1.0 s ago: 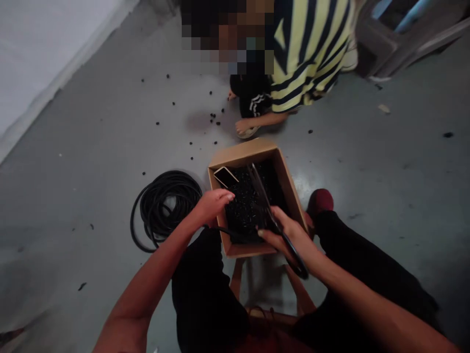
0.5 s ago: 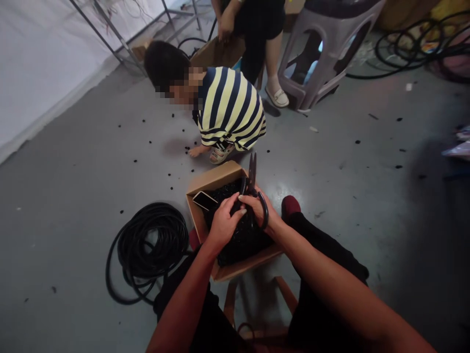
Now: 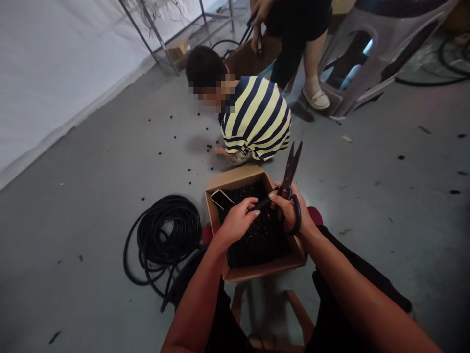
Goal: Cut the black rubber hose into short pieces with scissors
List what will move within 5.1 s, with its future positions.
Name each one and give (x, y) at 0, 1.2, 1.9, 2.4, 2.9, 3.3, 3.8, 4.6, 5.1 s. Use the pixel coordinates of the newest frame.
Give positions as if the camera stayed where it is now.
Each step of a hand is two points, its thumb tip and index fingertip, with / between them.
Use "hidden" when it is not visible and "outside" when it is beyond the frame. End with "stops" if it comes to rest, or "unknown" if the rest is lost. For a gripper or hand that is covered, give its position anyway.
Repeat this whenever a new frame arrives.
large black scissors: (289, 186) (268, 216) (272, 216) (268, 227) (268, 231) (269, 235) (269, 227) stops
long black rubber hose: (261, 203) hidden (254, 196) (250, 207) (249, 218) (249, 205) (247, 199) (249, 203) (254, 208)
right hand: (272, 194)/(278, 185) (258, 226)/(260, 212) (263, 219)/(262, 215) (260, 230)/(262, 231) unknown

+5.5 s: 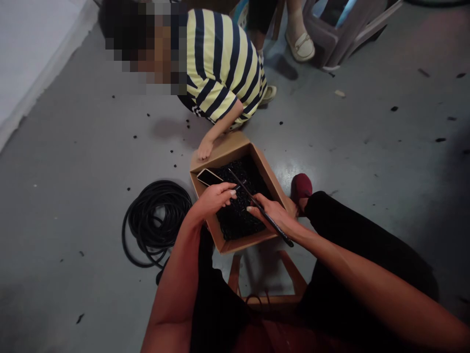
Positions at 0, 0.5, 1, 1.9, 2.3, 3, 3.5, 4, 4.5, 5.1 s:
large black scissors: (258, 206) (262, 213) (263, 224) (264, 218) (271, 186) (278, 175) (256, 198) (258, 197) (260, 198) (261, 202)
long black rubber hose: (236, 188) (240, 196) (243, 206) (248, 199) (250, 195) (250, 183) (230, 170) (237, 174) (242, 176) (240, 183)
left hand: (235, 192)/(240, 191) (243, 197)/(239, 208) (244, 209)/(238, 220) unknown
right hand: (249, 209)/(252, 208) (255, 216)/(259, 215) (257, 229)/(261, 231) (253, 221)/(260, 225) (256, 196)/(259, 188) (263, 182)/(267, 176) (245, 206)/(248, 194) (246, 204)/(248, 193) (247, 204)/(249, 193) (251, 205)/(253, 203)

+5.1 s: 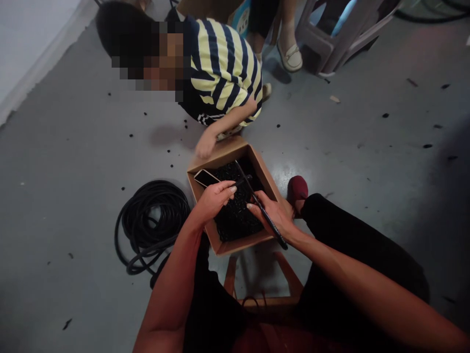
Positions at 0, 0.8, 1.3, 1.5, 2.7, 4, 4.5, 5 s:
large black scissors: (259, 203) (255, 211) (257, 201) (267, 184) (256, 200) (255, 203) (257, 204) (258, 212)
long black rubber hose: (238, 183) (233, 193) (231, 182) (246, 185) (230, 177) (233, 184) (235, 186) (236, 194)
left hand: (236, 188)/(240, 186) (229, 198)/(232, 199) (229, 184)/(233, 182) (240, 190)/(244, 184) (226, 184)/(232, 176) (231, 190)/(238, 185) (232, 192)/(236, 185) (238, 197)/(232, 209)
right hand: (249, 206)/(251, 203) (247, 214)/(252, 218) (247, 200)/(250, 206) (252, 189)/(254, 188) (244, 206)/(246, 198) (243, 211)/(244, 203) (246, 208)/(249, 204) (249, 215)/(252, 212)

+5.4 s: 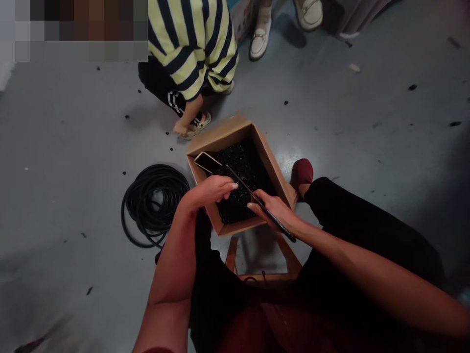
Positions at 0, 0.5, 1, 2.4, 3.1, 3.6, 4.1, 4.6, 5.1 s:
large black scissors: (259, 201) (261, 204) (263, 201) (285, 158) (290, 152) (292, 153) (274, 165) (257, 182) (256, 183)
long black rubber hose: (237, 184) (241, 184) (248, 180) (257, 174) (259, 166) (259, 167) (237, 144) (215, 138) (216, 141)
left hand: (240, 186)/(229, 197) (243, 187)/(233, 197) (250, 179)/(240, 192) (258, 182)/(259, 172) (252, 171)/(257, 175) (252, 172)/(255, 175) (233, 149)/(238, 154) (218, 147)/(219, 147) (219, 148)/(223, 147)
right hand: (250, 205)/(253, 205) (252, 208)/(257, 212) (253, 201)/(259, 207) (265, 169)/(272, 157) (271, 161)/(276, 153) (270, 161)/(278, 151) (257, 172)/(260, 164) (246, 192)/(248, 176) (247, 192)/(249, 176)

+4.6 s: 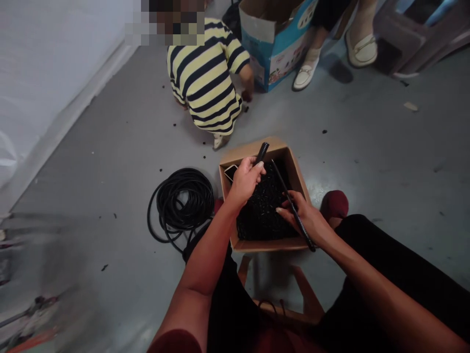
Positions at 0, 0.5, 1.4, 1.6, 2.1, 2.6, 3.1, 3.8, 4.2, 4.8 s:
large black scissors: (291, 203) (290, 203) (293, 199) (291, 200) (294, 203) (295, 204) (286, 209) (301, 192) (300, 192) (290, 191)
long black rubber hose: (261, 155) (261, 158) (268, 164) (269, 166) (277, 177) (276, 178) (267, 189) (280, 195) (250, 213) (242, 214)
left hand: (262, 163)/(262, 164) (262, 165)/(265, 164) (268, 170)/(273, 162) (268, 172)/(274, 166) (276, 183)/(280, 178) (275, 184)/(279, 179) (266, 190)/(265, 199) (277, 200)/(279, 197) (256, 182)/(258, 172) (190, 169)/(190, 171)
right hand: (279, 210)/(282, 195) (279, 210)/(283, 195) (280, 206)/(282, 194) (282, 208)/(283, 195) (281, 210)/(284, 191) (286, 204)/(286, 200) (280, 211)/(282, 211) (282, 193)/(288, 189) (279, 194)/(288, 187) (269, 194)/(278, 187)

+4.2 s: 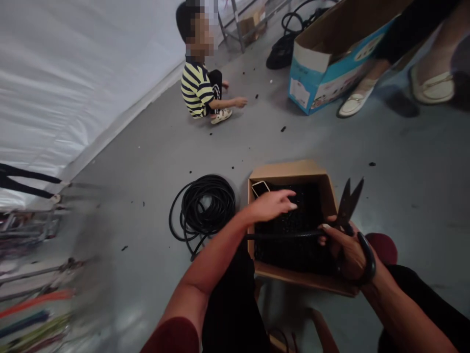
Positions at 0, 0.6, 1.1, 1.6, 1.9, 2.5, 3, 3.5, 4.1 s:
large black scissors: (347, 227) (334, 224) (341, 215) (361, 204) (355, 196) (312, 212) (307, 219) (305, 222) (309, 226)
long black rubber hose: (283, 235) (273, 234) (306, 223) (322, 211) (297, 194) (275, 186) (277, 187) (280, 192) (288, 196)
left hand: (296, 206)/(297, 195) (223, 177)/(222, 178) (307, 216)/(306, 224) (322, 216)/(322, 211) (301, 199)/(302, 194) (277, 191)/(280, 182) (279, 194)/(281, 185) (283, 197)/(283, 192) (292, 201)/(294, 199)
right hand: (321, 225)/(330, 218) (309, 222)/(317, 216) (314, 213)/(324, 208) (335, 203)/(342, 199) (330, 196)/(337, 190) (299, 218)/(301, 206) (290, 225)/(292, 211) (291, 227)/(292, 217) (292, 225)/(293, 215)

